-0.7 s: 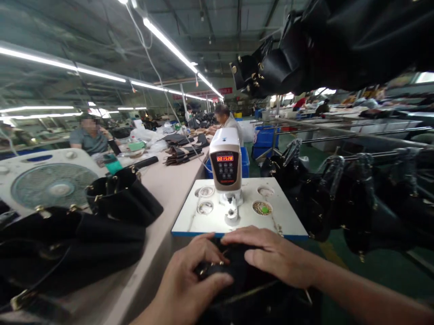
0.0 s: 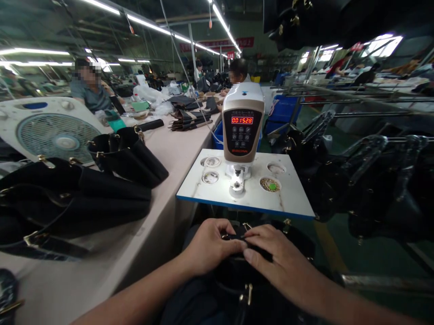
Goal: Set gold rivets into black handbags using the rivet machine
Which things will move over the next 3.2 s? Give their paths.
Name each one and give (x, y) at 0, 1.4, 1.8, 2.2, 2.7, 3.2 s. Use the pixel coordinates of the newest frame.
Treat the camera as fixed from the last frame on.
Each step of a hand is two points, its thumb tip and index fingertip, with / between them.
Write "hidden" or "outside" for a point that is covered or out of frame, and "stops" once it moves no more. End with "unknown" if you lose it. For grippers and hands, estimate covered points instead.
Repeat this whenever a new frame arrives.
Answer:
black handbag with gold hardware: (234, 284) hidden (246, 270) (244, 264) (241, 238) (236, 218)

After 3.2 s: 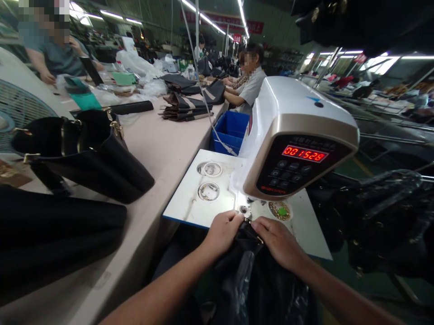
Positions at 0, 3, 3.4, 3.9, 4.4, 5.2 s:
black handbag with gold hardware: (254, 280) (250, 254) (264, 274) (263, 277) (268, 277) (271, 273)
left hand: (244, 214)/(236, 228) (235, 205)/(231, 207) (250, 221)/(236, 241) (239, 238)/(231, 213) (252, 247)/(242, 239) (257, 231)/(243, 231)
right hand: (252, 221)/(257, 236) (250, 210)/(250, 217) (248, 219)/(248, 228) (248, 228)/(248, 237) (248, 239)/(253, 246) (254, 227)/(262, 243)

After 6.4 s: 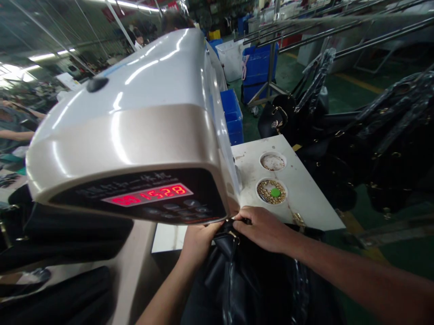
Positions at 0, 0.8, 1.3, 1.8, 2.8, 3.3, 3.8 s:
left hand: (226, 217)/(227, 216) (225, 219)/(228, 219) (225, 217)/(228, 216) (221, 211)/(220, 205) unknown
right hand: (235, 222)/(234, 227) (232, 225)/(240, 238) (235, 224)/(238, 234) (233, 213)/(230, 215) (234, 211)/(235, 219) (234, 210)/(238, 221) (233, 210)/(233, 220)

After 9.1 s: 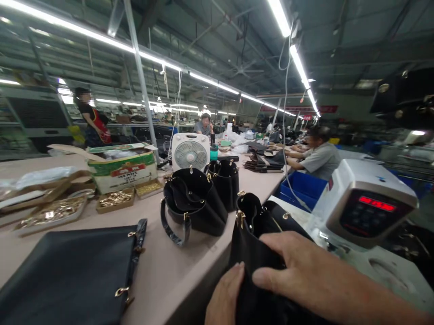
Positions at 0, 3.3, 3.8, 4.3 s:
black handbag with gold hardware: (264, 257) (262, 188) stops
black handbag with gold hardware: (71, 275) (102, 308) (195, 299) outside
left hand: (254, 312)/(243, 270) (133, 198)/(135, 197) unknown

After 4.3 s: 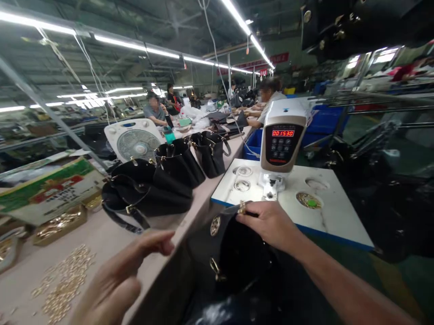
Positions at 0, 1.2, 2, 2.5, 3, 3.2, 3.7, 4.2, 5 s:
black handbag with gold hardware: (234, 262) (228, 262) (221, 265) (222, 280) (220, 264) (227, 259) (230, 250) (235, 256) (239, 268)
right hand: (238, 215)/(240, 222) (250, 226)/(241, 217) (223, 226)/(214, 228) (248, 251)/(243, 228) unknown

